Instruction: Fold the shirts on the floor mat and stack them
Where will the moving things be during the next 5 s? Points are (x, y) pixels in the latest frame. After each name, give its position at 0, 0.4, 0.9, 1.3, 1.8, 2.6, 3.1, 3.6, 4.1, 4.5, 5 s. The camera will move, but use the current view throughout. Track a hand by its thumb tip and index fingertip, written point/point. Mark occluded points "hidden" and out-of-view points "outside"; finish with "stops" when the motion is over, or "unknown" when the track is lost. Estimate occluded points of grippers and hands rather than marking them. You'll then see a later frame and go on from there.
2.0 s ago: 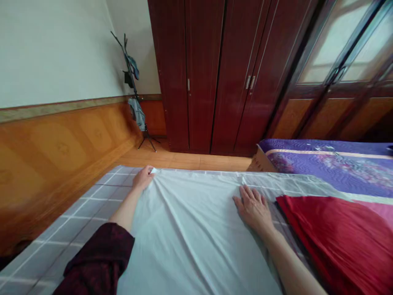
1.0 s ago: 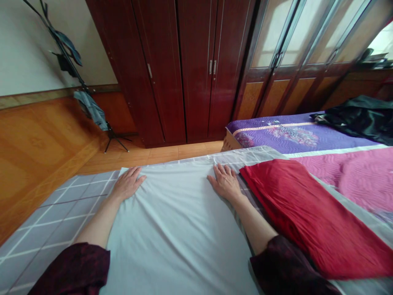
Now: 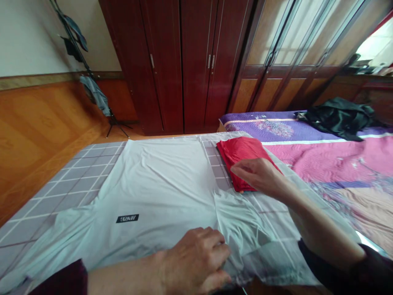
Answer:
light grey T-shirt: (163, 201) (167, 203) (156, 207) (159, 206) (158, 206) (156, 205) (161, 196) (161, 196) (164, 193) (158, 198) (155, 200)
left hand: (230, 286)/(226, 266) (256, 271)/(249, 260) (185, 254)/(187, 255) (201, 271)/(205, 269) (207, 279)/(204, 278) (215, 281)/(205, 275) (170, 210)/(172, 207) (181, 262)/(191, 235) (44, 241)/(39, 245) (33, 225)/(32, 232) (83, 251)/(89, 237)
right hand: (232, 169)/(234, 175) (248, 205)/(254, 211) (190, 179)/(187, 177) (210, 186)/(207, 186) (208, 180)/(209, 181) (194, 189)/(191, 178) (190, 194)/(188, 178) (187, 214)/(178, 195) (113, 294)/(99, 252) outside (141, 203)/(140, 203)

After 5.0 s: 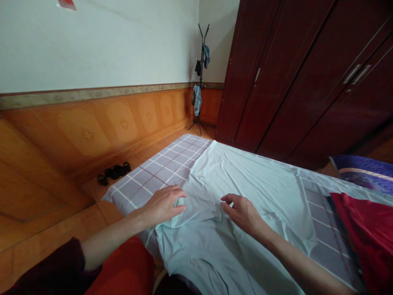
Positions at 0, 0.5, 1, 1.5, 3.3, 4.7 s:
light grey T-shirt: (233, 209) (230, 207) (230, 212) (230, 212) (230, 212) (225, 191)
left hand: (184, 207)/(187, 201) (155, 220)/(159, 227) (184, 193)/(188, 195) (205, 185)/(207, 174) (205, 230)/(211, 227) (210, 149)/(215, 146)
right hand: (223, 202)/(219, 201) (208, 177)/(208, 179) (181, 221)/(182, 197) (171, 248)/(174, 214) outside/(287, 292) (226, 161)/(231, 155)

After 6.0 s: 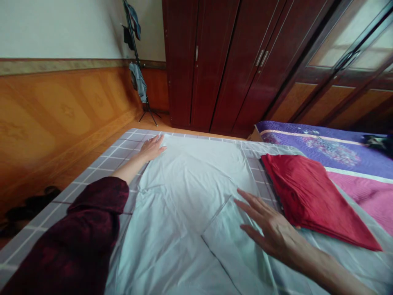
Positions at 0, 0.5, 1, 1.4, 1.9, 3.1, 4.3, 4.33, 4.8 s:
light grey T-shirt: (187, 213) (187, 213) (199, 217) (204, 186) (203, 169) (200, 192) stops
left hand: (166, 147)/(163, 137) outside/(139, 275) outside/(131, 286) (152, 184)/(149, 192) (172, 141)/(168, 143) (199, 191)/(203, 175) (152, 206)/(156, 184) (154, 208)/(158, 186) (167, 179)/(167, 165)
right hand: (246, 223)/(236, 202) outside outside (252, 192)/(252, 206) (232, 149)/(236, 146) (211, 200)/(207, 180) (240, 215)/(239, 193) (240, 216)/(238, 194) (252, 193)/(255, 187)

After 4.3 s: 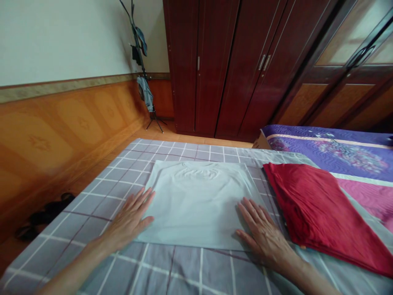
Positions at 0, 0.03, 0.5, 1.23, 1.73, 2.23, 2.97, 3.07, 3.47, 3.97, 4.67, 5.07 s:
light grey T-shirt: (198, 203) (198, 203) (198, 203) (199, 202) (194, 204) (208, 205) (208, 207) (207, 206) (178, 195) (167, 197) (165, 201) (169, 198)
left hand: (151, 217)/(155, 195) (152, 219)/(157, 197) (164, 191)/(166, 176) (211, 252)/(212, 252) (221, 228)/(219, 230) (241, 170)/(241, 164) (240, 175)/(241, 174) (236, 170)/(238, 170) (172, 157)/(175, 157) (150, 161)/(154, 155) (124, 225)/(131, 227) (133, 235)/(140, 238)
right hand: (239, 230)/(237, 205) (238, 231)/(237, 206) (253, 205)/(257, 198) (242, 183)/(251, 182) (260, 222)/(259, 204) (276, 239)/(279, 241) unknown

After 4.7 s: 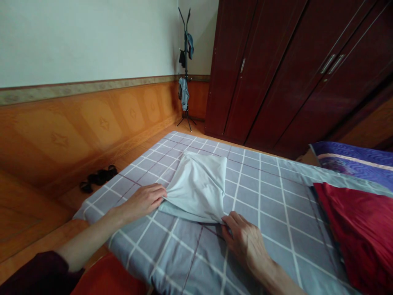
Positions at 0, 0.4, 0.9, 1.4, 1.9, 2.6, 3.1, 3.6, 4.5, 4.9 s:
light grey T-shirt: (198, 188) (204, 187) (246, 223) (239, 219) (243, 215) (240, 211) (240, 211) (240, 211) outside outside
left hand: (162, 197)/(167, 201) (169, 208)/(174, 213) (237, 194)/(242, 191) (220, 169)/(217, 168) (245, 183)/(247, 180) (248, 190)/(248, 177) (235, 185)/(236, 172) (211, 172)/(209, 164) (390, 138)/(359, 137) outside
right hand: (228, 226)/(223, 228) (243, 219)/(238, 223) (316, 231)/(306, 222) (295, 220)/(291, 223) (286, 223)/(282, 213) (242, 223)/(251, 198) (233, 234)/(243, 203) (261, 257)/(267, 224) unknown

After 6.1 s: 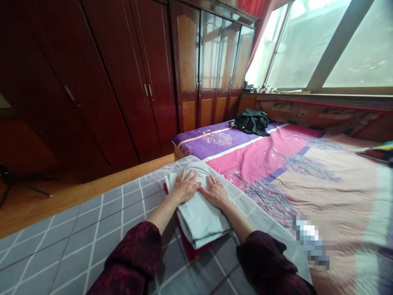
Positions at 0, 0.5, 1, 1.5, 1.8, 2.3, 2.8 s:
smartphone: (311, 242) (311, 242) (295, 222) (280, 212) (281, 215) (284, 221) (284, 221)
left hand: (200, 183)/(198, 174) (202, 188)/(196, 175) (210, 187)/(206, 175) (214, 186)/(207, 172) (214, 186)/(206, 170) (224, 248)/(218, 219) (202, 223)/(188, 200)

